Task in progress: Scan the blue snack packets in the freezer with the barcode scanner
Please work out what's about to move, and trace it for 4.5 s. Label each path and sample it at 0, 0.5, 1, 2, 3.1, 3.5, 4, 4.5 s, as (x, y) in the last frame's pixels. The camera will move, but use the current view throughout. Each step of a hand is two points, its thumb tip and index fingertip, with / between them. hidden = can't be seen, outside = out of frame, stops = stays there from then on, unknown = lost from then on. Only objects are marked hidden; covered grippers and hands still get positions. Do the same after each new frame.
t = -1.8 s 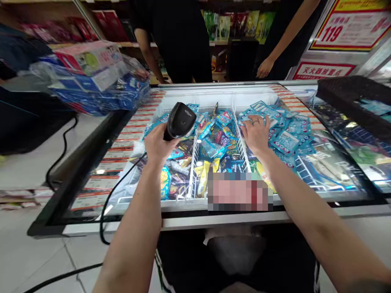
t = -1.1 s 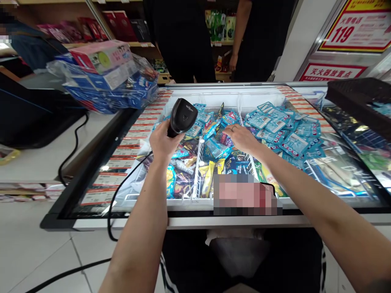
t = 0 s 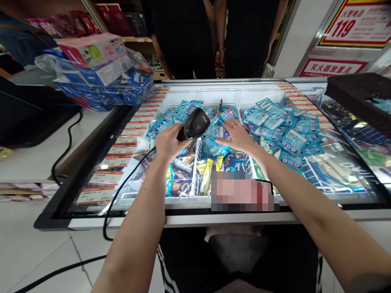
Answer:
black corded barcode scanner: (195, 125) (198, 127) (199, 129) (209, 132) (214, 134) (213, 137) stops
blue snack packet: (216, 130) (218, 130) (218, 130) (226, 120) (232, 119) (256, 118) (261, 116) (266, 114)
left hand: (192, 138)/(187, 127) (193, 140)/(191, 129) (195, 140)/(192, 129) (203, 144)/(200, 133) (206, 145)/(205, 134) (204, 147)/(205, 137) stops
right hand: (217, 140)/(221, 125) (219, 138)/(222, 126) (220, 138)/(221, 123) (233, 126)/(232, 127) (242, 122)/(243, 112) (262, 118)/(261, 117) (252, 125)/(251, 118) (264, 122)/(265, 114)

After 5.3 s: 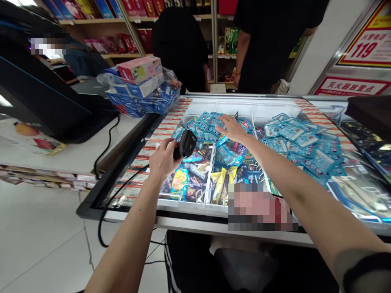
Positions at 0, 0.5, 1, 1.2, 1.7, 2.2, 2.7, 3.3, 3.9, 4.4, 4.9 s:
black corded barcode scanner: (186, 144) (187, 140) (209, 151) (217, 151) (201, 134) (202, 135) (226, 132) (244, 142) stops
bunch of blue snack packets: (203, 128) (202, 132) (228, 147) (236, 150) (238, 147) (266, 161) stops
blue snack packet: hidden hidden hidden hidden hidden (253, 142) (265, 136) (265, 132) stops
left hand: (181, 157)/(179, 144) (180, 152)/(181, 141) (198, 160)/(203, 147) (205, 161)/(209, 147) (197, 148)/(194, 136) (199, 149)/(197, 136) (219, 144)/(218, 134) (235, 149)/(235, 142) stops
right hand: (217, 127)/(218, 117) (198, 126)/(198, 121) (222, 139)/(219, 131) (230, 135)/(226, 130) (251, 134)/(243, 127) (254, 146)/(253, 135) (267, 139)/(270, 129) (278, 135)/(275, 129) stops

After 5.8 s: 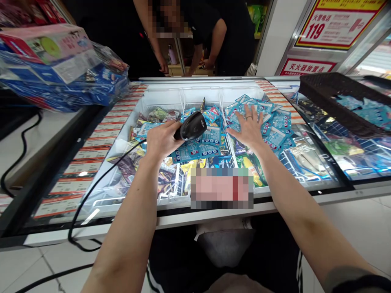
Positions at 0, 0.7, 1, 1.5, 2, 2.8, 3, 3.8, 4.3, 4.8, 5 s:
black corded barcode scanner: (192, 127) (191, 127) (191, 127) (192, 127) (195, 130) (197, 133) (197, 133) (197, 133) (197, 131) (194, 129) (194, 128)
blue snack packet: (212, 134) (212, 134) (212, 133) (224, 116) (222, 121) (223, 119) (223, 119) (223, 119) (226, 118) (232, 120) (235, 118)
right hand: (230, 128)/(237, 113) (232, 124)/(232, 115) (212, 142)/(219, 125) (226, 123)/(235, 106) (233, 118)/(233, 110) (234, 117)/(233, 112) (234, 116)/(234, 113) (233, 117)/(233, 114) (237, 116)/(237, 110) (230, 124)/(232, 120) (234, 123)/(234, 119)

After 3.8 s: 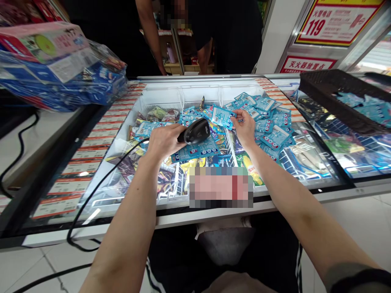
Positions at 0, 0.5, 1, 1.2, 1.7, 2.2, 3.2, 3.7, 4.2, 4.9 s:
black corded barcode scanner: (196, 132) (195, 130) (192, 128) (192, 127) (188, 123) (188, 123) (191, 124) (195, 128) (197, 130) (194, 127)
blue snack packet: (222, 117) (225, 116) (231, 118) (234, 117) (231, 119) hidden hidden hidden hidden hidden
blue snack packet: hidden hidden (208, 144) (208, 144) (208, 144) (209, 144) (226, 120) (226, 117) (226, 116) (233, 116)
left hand: (185, 139)/(185, 133) (185, 138)/(186, 131) (182, 136)/(183, 128) (182, 136)/(184, 128) (179, 134)/(179, 125) (179, 133)/(179, 125) (183, 134)/(181, 126) (185, 138)/(186, 130) (188, 139)/(187, 130) (184, 136)/(184, 128)
right hand: (232, 115)/(233, 112) (236, 114)/(236, 108) (229, 122)/(231, 118) (233, 121)/(233, 118) (226, 124)/(227, 119) (211, 154)/(209, 132) (230, 118)/(232, 114) (234, 115)/(234, 112) (233, 114)/(233, 111) (239, 112)/(240, 108)

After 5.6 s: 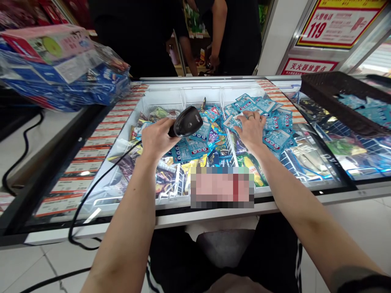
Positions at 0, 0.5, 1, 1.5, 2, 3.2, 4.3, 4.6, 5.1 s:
black corded barcode scanner: (187, 122) (185, 121) (187, 123) (188, 122) (189, 124) (192, 129) (190, 128) (187, 126) (187, 126)
blue snack packet: (203, 130) (203, 130) (211, 131) (211, 128) (224, 116) (223, 117) (235, 122) (238, 120) hidden
right hand: (233, 123)/(236, 117) (213, 145)/(209, 140) (210, 142)/(219, 127) (211, 140)/(220, 129) (230, 118)/(234, 112) (230, 120)/(233, 114) (233, 127)/(233, 124) (237, 126)/(237, 121) (209, 148)/(206, 138)

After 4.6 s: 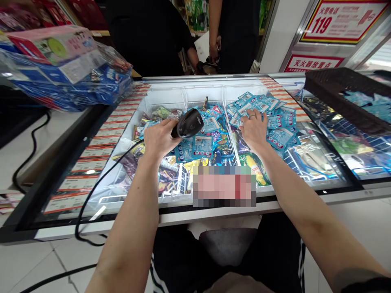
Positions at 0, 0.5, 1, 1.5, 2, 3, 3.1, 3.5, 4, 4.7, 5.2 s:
blue snack packet: (202, 146) (202, 146) (212, 140) (228, 119) (228, 119) (232, 119) (236, 119) (231, 128) (241, 125) hidden hidden
blue snack packet: hidden hidden hidden (212, 123) (212, 123) (212, 123) (212, 123) (212, 123) (212, 123) (214, 132) (218, 123)
right hand: (240, 124)/(239, 119) (212, 147)/(208, 136) (214, 152)/(217, 130) (231, 123)/(231, 113) (234, 119)/(233, 114) (237, 118)/(236, 110) (241, 117)/(242, 109) (231, 126)/(236, 119) (244, 122)/(242, 118) (215, 136)/(217, 133) (219, 132)/(226, 119)

